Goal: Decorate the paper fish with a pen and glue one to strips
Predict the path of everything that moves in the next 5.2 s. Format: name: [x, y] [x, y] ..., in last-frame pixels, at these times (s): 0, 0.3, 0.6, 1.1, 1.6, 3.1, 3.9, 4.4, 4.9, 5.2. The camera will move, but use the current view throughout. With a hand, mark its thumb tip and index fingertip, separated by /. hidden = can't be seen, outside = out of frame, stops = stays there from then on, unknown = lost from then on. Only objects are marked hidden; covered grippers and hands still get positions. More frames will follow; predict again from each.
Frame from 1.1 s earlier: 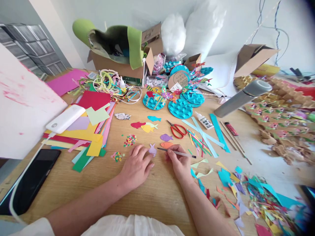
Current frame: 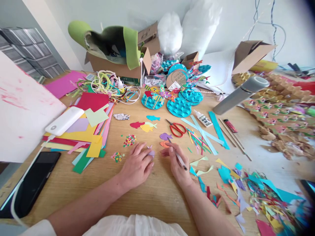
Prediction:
pen with black tip: [177, 154] [168, 161] [164, 159] [163, 158] [176, 152] [167, 153] stops
right hand: [170, 148]/[165, 146] [162, 154]/[157, 156] [158, 155]/[154, 155] [158, 156]/[151, 151] [173, 146]/[165, 145] [161, 150]/[164, 154] stops

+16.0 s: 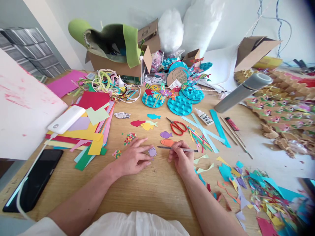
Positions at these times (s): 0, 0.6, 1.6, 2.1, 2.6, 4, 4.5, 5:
pen with black tip: [178, 149] [180, 151] [211, 174] hidden hidden [171, 145] [207, 128] [285, 90]
left hand: [149, 162]/[153, 161] [145, 151]/[151, 141] [140, 152]/[151, 145] [141, 154]/[151, 151] [142, 156]/[150, 156] stops
right hand: [172, 145]/[175, 149] [175, 147]/[171, 143] [195, 186]/[191, 178] unknown

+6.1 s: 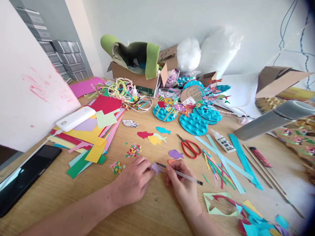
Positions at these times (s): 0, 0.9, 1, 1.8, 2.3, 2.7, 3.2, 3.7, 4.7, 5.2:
left hand: [145, 179]/[156, 175] [144, 180]/[156, 167] [143, 179]/[155, 169] [143, 177]/[154, 170] stops

